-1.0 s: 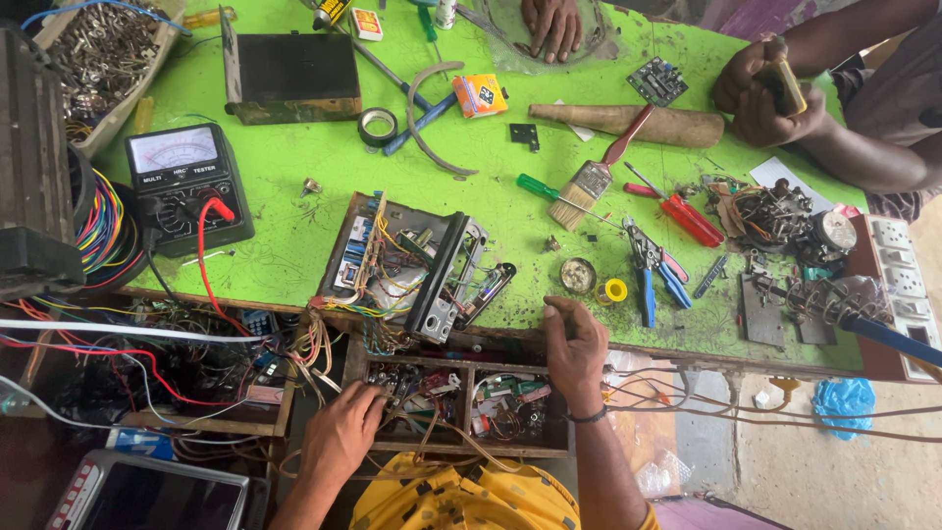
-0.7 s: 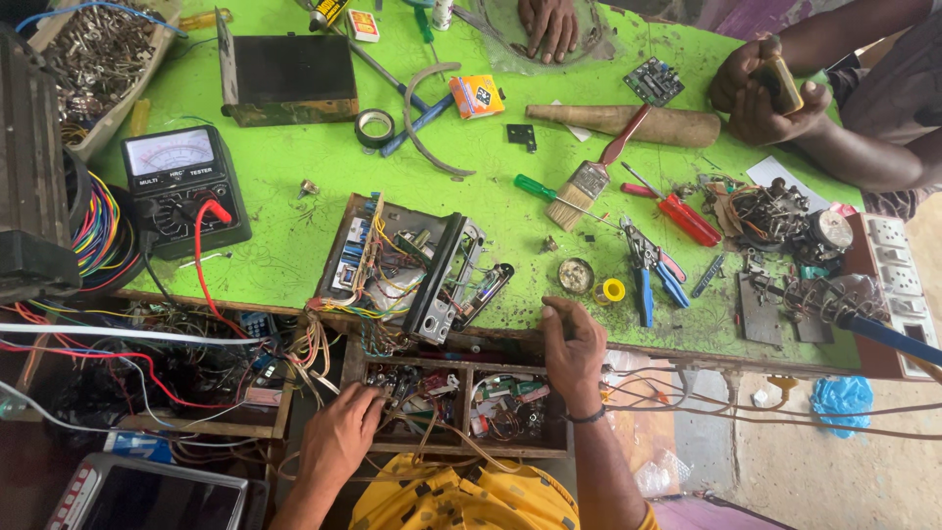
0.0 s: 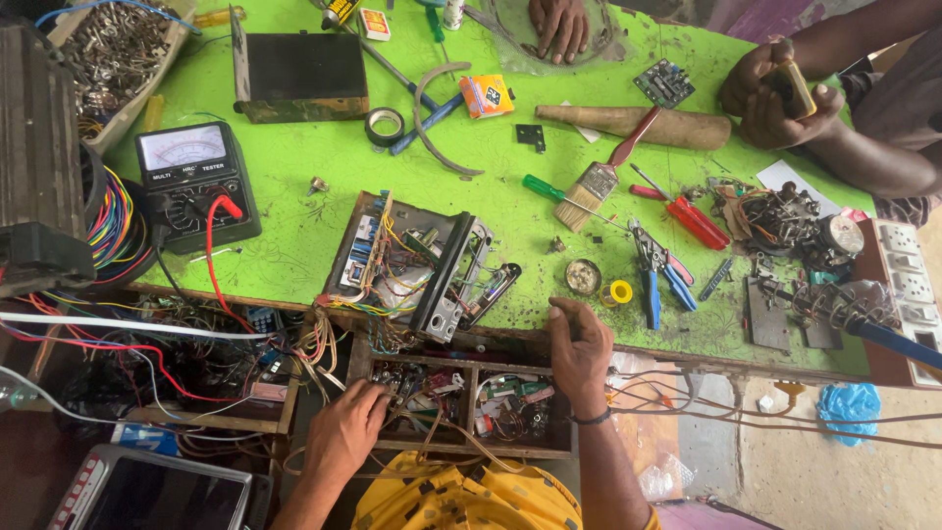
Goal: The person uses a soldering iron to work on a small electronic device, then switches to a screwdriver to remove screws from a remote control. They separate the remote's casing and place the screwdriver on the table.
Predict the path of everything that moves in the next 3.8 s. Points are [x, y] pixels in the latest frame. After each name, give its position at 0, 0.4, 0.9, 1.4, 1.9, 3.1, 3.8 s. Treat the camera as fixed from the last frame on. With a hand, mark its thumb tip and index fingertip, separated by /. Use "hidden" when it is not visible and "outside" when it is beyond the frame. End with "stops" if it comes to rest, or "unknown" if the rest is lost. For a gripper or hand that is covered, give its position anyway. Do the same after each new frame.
right hand: [555, 309]/[554, 302] [554, 308]/[554, 301] [556, 308]/[553, 302] [555, 307]/[553, 302] [555, 308]/[554, 302] [505, 349]/[506, 341] [424, 350]/[429, 342]

